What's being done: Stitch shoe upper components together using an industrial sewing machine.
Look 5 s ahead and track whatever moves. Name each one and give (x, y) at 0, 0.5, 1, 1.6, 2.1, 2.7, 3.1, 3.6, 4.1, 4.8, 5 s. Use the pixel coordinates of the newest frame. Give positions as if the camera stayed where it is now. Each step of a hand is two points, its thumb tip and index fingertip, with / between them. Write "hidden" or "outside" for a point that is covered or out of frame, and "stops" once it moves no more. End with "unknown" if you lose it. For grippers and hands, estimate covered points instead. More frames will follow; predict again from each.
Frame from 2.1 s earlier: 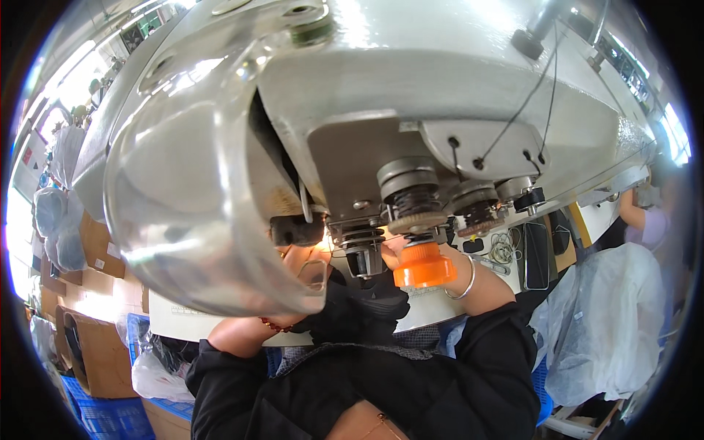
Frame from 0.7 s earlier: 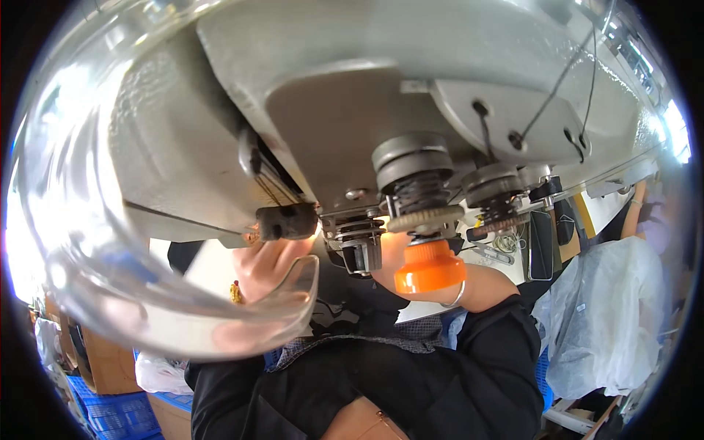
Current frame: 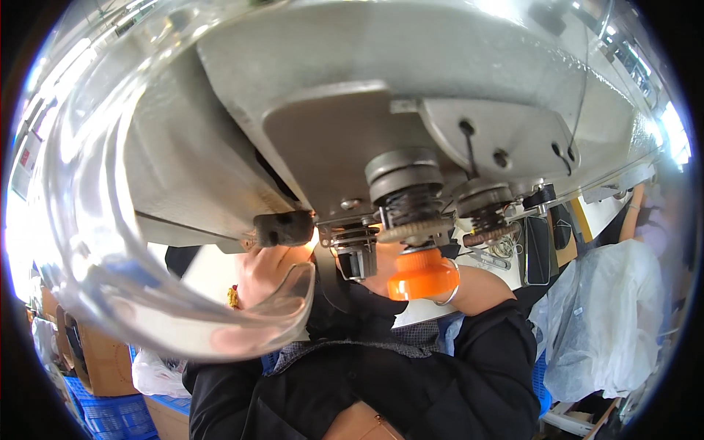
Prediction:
black stitched shoe upper: (339, 290) (344, 294) (352, 291) (354, 292) (343, 292) (338, 282) (340, 286) hidden hidden (185, 229) (187, 236)
left hand: (306, 263)/(304, 253) (305, 267)/(304, 256) (319, 265)/(318, 254) (314, 268)/(320, 264) (321, 271)/(311, 259) (311, 252)/(313, 244) (299, 252)/(303, 238) (309, 241)/(301, 237) (258, 217)/(258, 210) (179, 212)/(175, 212) (176, 241)/(171, 239)
right hand: (345, 275)/(341, 262) (342, 269)/(338, 248) (365, 251)/(374, 251) (352, 255)/(360, 242) (352, 263)/(342, 245) (347, 256)/(339, 239) (345, 265)/(338, 245) (354, 254)/(332, 243) (420, 236)/(423, 218) (440, 270)/(441, 242) (434, 268)/(435, 242)

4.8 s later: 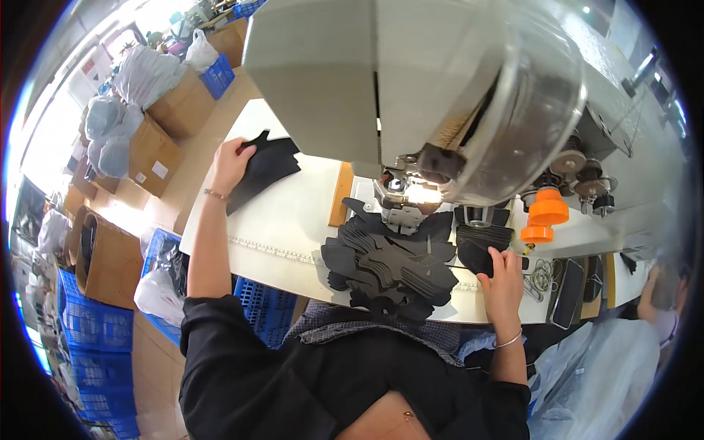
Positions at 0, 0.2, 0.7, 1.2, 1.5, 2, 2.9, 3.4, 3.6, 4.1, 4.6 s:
black stitched shoe upper: (262, 163) (258, 172) (265, 178) stops
black notched shoe upper panel: (380, 236) (380, 236) (380, 238) (384, 231) (395, 243) (406, 247) (398, 245) (402, 255) (390, 266) (399, 274) (406, 257)
small black rounded shoe piece: (482, 251) (482, 251) (478, 248) (441, 240) (440, 248) (435, 255) (432, 253) hidden hidden hidden hidden
left hand: (254, 149)/(249, 148) (239, 176)/(234, 173) (349, 212)/(359, 208) (373, 208)/(381, 205) (380, 220)/(390, 202) (370, 213)/(380, 199) (369, 216)/(378, 199) (394, 222)/(402, 210) (381, 226)/(389, 212) (395, 230)/(404, 219) (390, 217)/(400, 208)
right hand: (482, 279)/(493, 252) (478, 276)/(488, 251) (488, 250)/(487, 240) (458, 222)/(468, 230) (453, 220)/(461, 226) (446, 228)/(462, 231) (453, 218)/(459, 223) (445, 219)/(448, 218) (450, 209)/(440, 197) (436, 223)/(439, 219) (434, 241)/(441, 238)

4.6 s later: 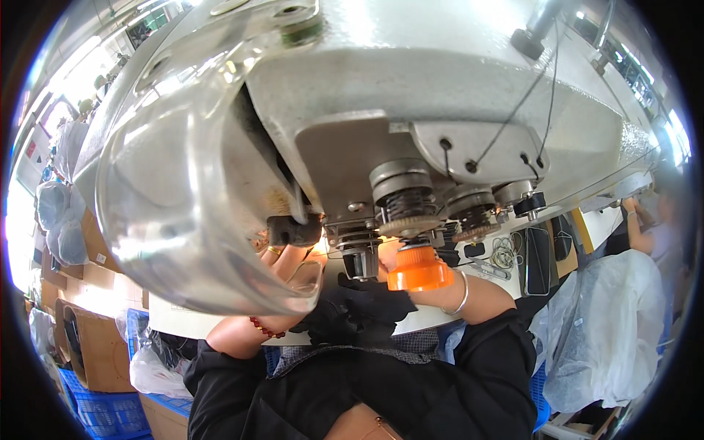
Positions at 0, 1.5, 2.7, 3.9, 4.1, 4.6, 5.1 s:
left hand: (314, 261)/(318, 251) (303, 270)/(309, 243) (307, 265)/(303, 257) (309, 281)/(307, 276) (308, 269)/(313, 265) (305, 262)/(307, 254) (315, 263)/(310, 250)
right hand: (367, 269)/(373, 263) (340, 284)/(361, 272) (344, 272)/(352, 258) (363, 264)/(365, 257) (356, 263)/(350, 252) (348, 271)/(374, 262) (352, 274)/(345, 251)

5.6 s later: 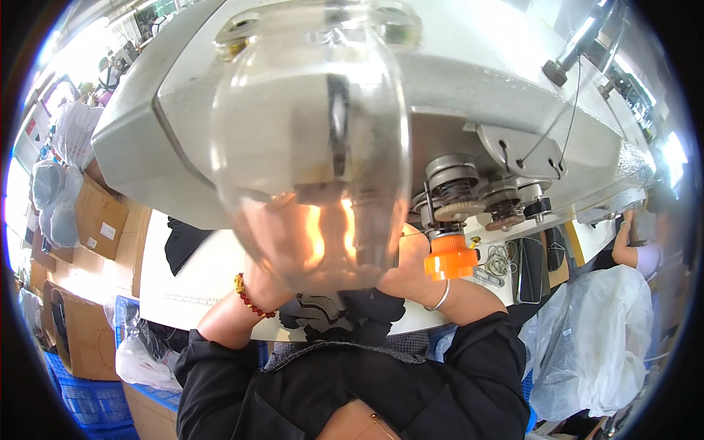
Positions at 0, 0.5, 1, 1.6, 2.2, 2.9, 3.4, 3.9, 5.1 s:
black notched shoe upper panel: (290, 239) (247, 210) (222, 191) (191, 238) stops
black notched shoe upper panel: hidden hidden (324, 274) (324, 274) (327, 274) (339, 272) (341, 276) (347, 277) (350, 303)
small black rounded shoe piece: hidden hidden (418, 261) (418, 261) (421, 261) (384, 271) (381, 276) (381, 275) hidden
left hand: (329, 236)/(315, 245) (280, 195)/(280, 187) (216, 190)/(216, 192) (229, 244)/(228, 238) (298, 270)/(314, 260) (312, 262)/(317, 251) (303, 261)/(309, 245) (306, 253)/(306, 238) (332, 263)/(332, 255)
right hand: (361, 264)/(347, 251) (373, 253)/(365, 243) (432, 265)/(431, 253) (433, 283)/(439, 259) (432, 263)/(439, 258) (389, 236)/(387, 241) (377, 249)/(395, 251) (379, 248)/(392, 247) (377, 240)/(370, 236)

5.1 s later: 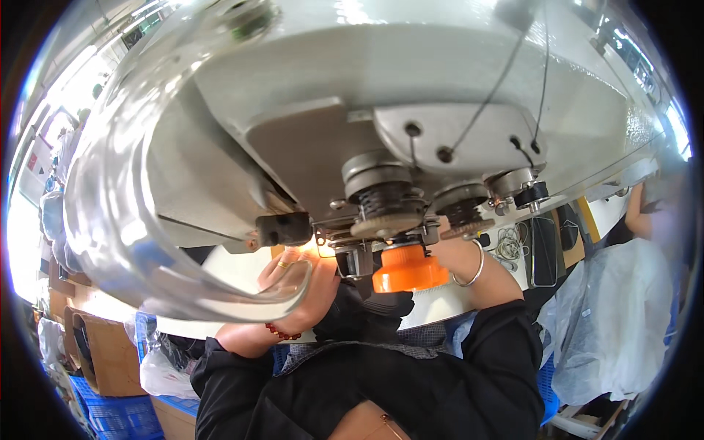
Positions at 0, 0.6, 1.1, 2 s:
black notched shoe upper panel: (354, 301) (352, 291) (334, 292) (345, 290)
left hand: (329, 264)/(327, 257) (309, 270)/(310, 259) (303, 265)/(306, 251) (308, 269)/(307, 258)
right hand: (375, 236)/(369, 232) (364, 262)/(373, 261) (365, 266)/(360, 256) (345, 283)/(361, 268)

